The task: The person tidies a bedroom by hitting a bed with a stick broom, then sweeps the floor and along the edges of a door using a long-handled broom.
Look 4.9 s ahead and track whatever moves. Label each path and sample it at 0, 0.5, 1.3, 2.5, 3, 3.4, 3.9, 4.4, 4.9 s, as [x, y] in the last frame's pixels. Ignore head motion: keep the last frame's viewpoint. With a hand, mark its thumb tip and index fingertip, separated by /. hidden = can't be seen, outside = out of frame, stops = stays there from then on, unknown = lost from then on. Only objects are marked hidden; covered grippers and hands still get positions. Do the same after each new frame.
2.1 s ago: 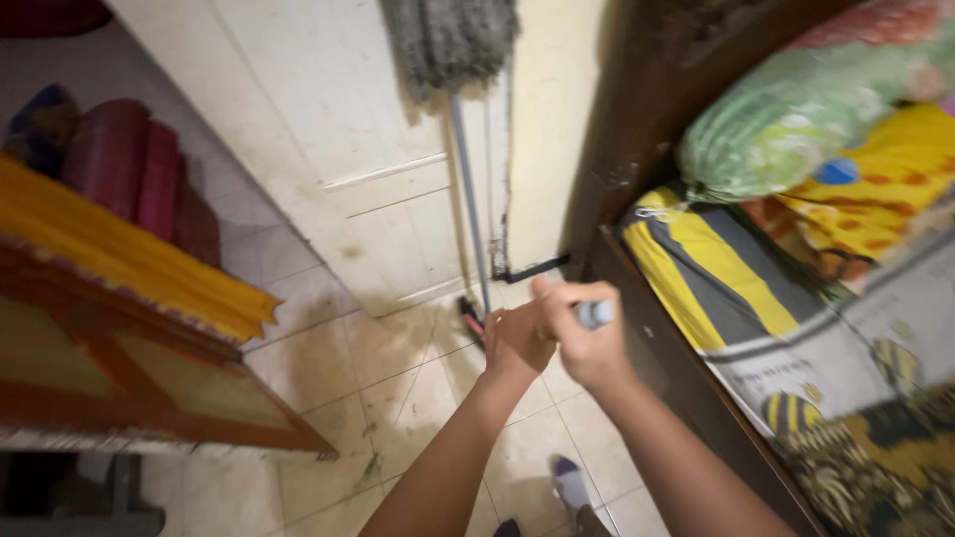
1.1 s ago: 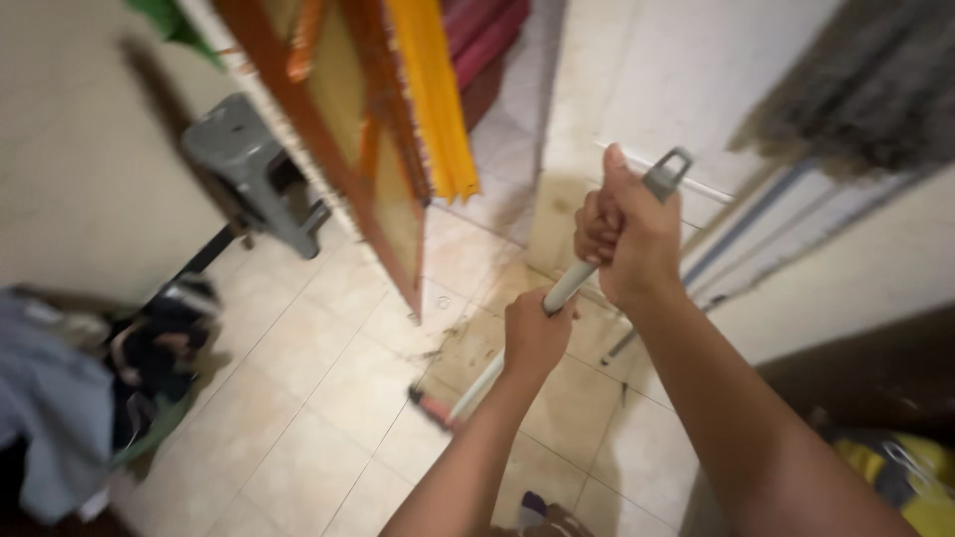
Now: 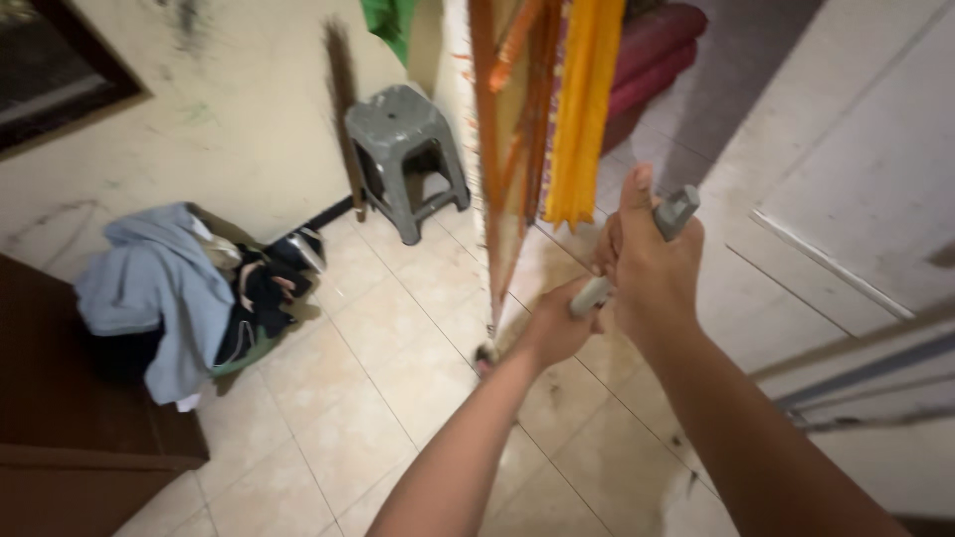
long-handled broom with pink head and black bristles: [545, 321] [383, 321] [459, 265] [456, 258] [486, 185] [459, 285] [527, 298] [578, 276] [584, 344]
left hand: [593, 306]/[612, 295] [436, 322]/[418, 297] [492, 273]/[517, 279] [505, 249]/[499, 256] [513, 204]/[509, 214] [494, 289]/[485, 273] [569, 299]/[561, 281] [593, 271]/[597, 269] [597, 337]/[599, 330]
right hand: [639, 170]/[631, 235] [426, 283]/[436, 304] [467, 113]/[474, 172] [477, 171]/[481, 192] [485, 78]/[497, 124] [475, 217]/[483, 235] [536, 238]/[552, 270] [619, 148]/[612, 193] [590, 268]/[607, 291]

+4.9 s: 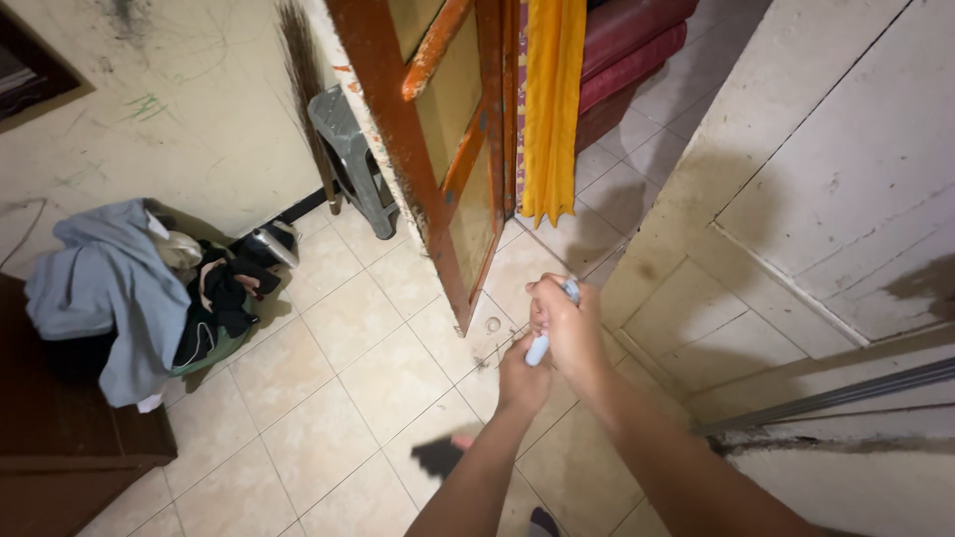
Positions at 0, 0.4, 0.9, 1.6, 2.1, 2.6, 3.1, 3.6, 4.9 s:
long-handled broom with pink head and black bristles: [530, 358] [526, 313] [541, 372] [587, 332] [685, 235] [609, 283] [594, 224] [616, 121] [594, 134]
left hand: [549, 348]/[552, 340] [589, 306]/[571, 290] [621, 313]/[617, 322] [633, 323]/[623, 313] [710, 241]/[722, 233] [637, 295]/[650, 279] [611, 229]/[609, 228] [650, 155]/[649, 148] [601, 168]/[593, 170]
right hand: [533, 285]/[548, 310] [567, 289]/[563, 300] [680, 224]/[699, 253] [656, 291]/[644, 308] [772, 122]/[766, 161] [636, 157]/[645, 183] [625, 162]/[625, 165] [678, 47]/[671, 85] [664, 32]/[653, 62]

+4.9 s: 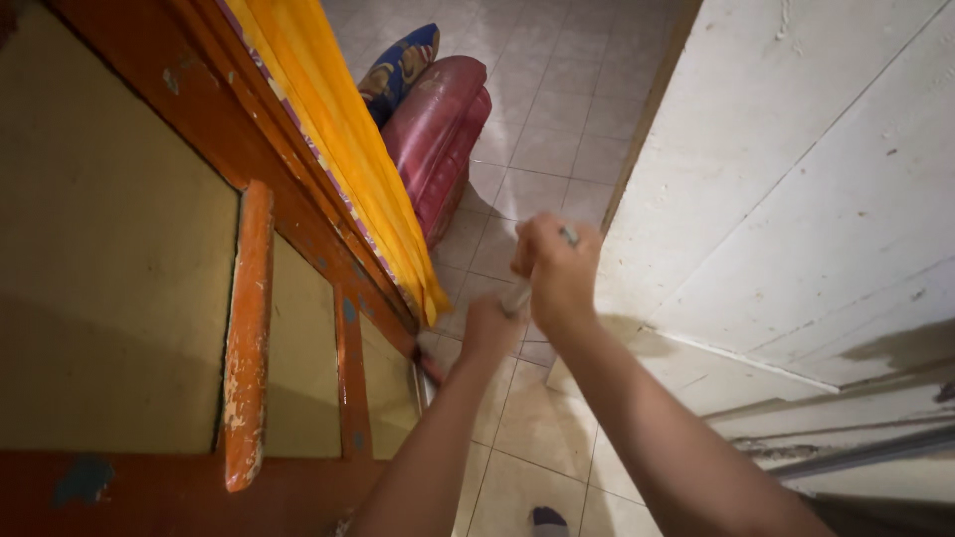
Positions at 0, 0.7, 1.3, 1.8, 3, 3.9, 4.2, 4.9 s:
long-handled broom with pink head and black bristles: [504, 309] [465, 289] [452, 369] [409, 443] outside outside outside [108, 525]
orange wooden door with yellow panels: [194, 291] [194, 291] [194, 291] [63, 373] outside outside outside [28, 302]
left hand: [523, 309]/[514, 310] [510, 293]/[488, 281] [477, 339]/[452, 317] [338, 372]/[303, 338] outside outside outside outside
right hand: [530, 220]/[538, 258] [439, 273]/[462, 296] [417, 262]/[440, 293] [258, 359]/[311, 371] outside outside outside outside

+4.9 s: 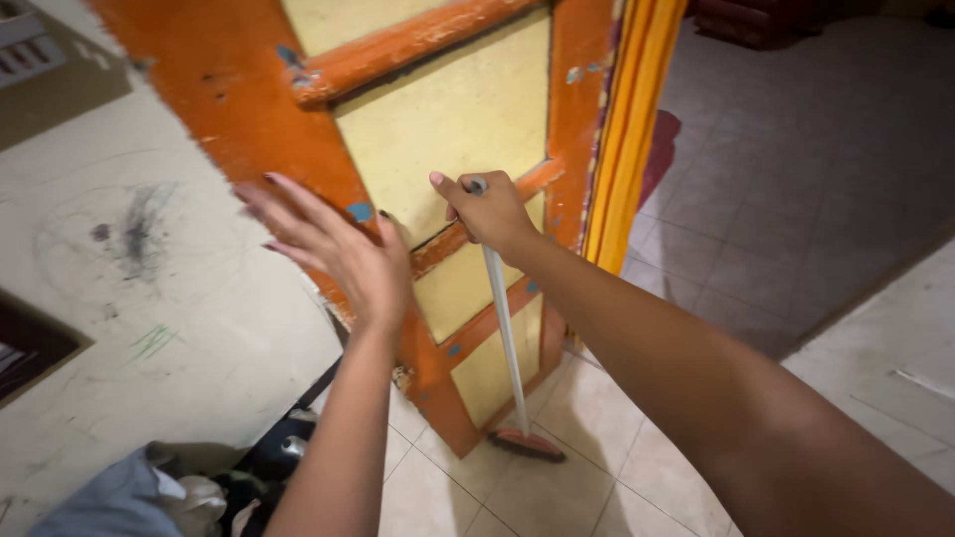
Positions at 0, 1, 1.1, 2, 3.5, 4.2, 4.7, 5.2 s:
long-handled broom with pink head and black bristles: [507, 336] [613, 356] [630, 345] [685, 386] [802, 421] [716, 306] [690, 319] [689, 295]
left hand: [378, 217]/[271, 185] [642, 362]/[632, 347] [657, 349]/[653, 333] [703, 380]/[695, 401] [829, 425]/[840, 427] [736, 326]/[712, 330] [753, 329]/[724, 332] [699, 308]/[682, 316]
right hand: [432, 177]/[456, 218] [687, 253]/[677, 284] [705, 250]/[696, 288] [753, 251]/[751, 293] [829, 293]/[797, 325] [821, 230]/[792, 272] [828, 167]/[799, 218] [783, 233]/[748, 266]

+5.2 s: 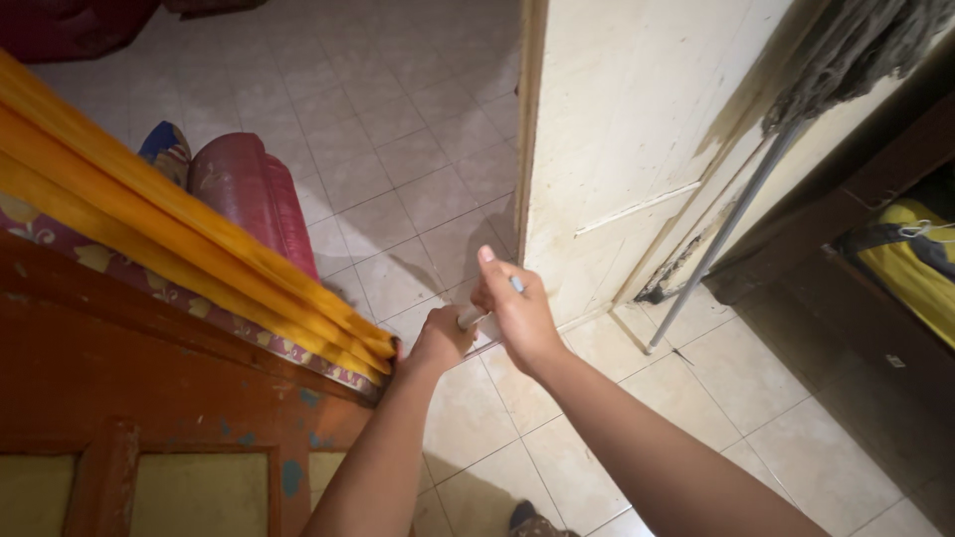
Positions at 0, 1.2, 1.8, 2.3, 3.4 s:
long-handled broom with pink head and black bristles: [460, 322] [862, 238] [840, 205] [790, 205] [777, 287]
grey string mop: [782, 142] [782, 142] [782, 142] [782, 142] [768, 156]
left hand: [476, 322]/[471, 337] [898, 212]/[879, 212] [862, 148]/[848, 118] [811, 166]/[793, 147] [728, 205]/[725, 178]
right hand: [488, 252]/[492, 298] outside [905, 95]/[901, 109] [821, 127]/[843, 106] [771, 154]/[766, 156]

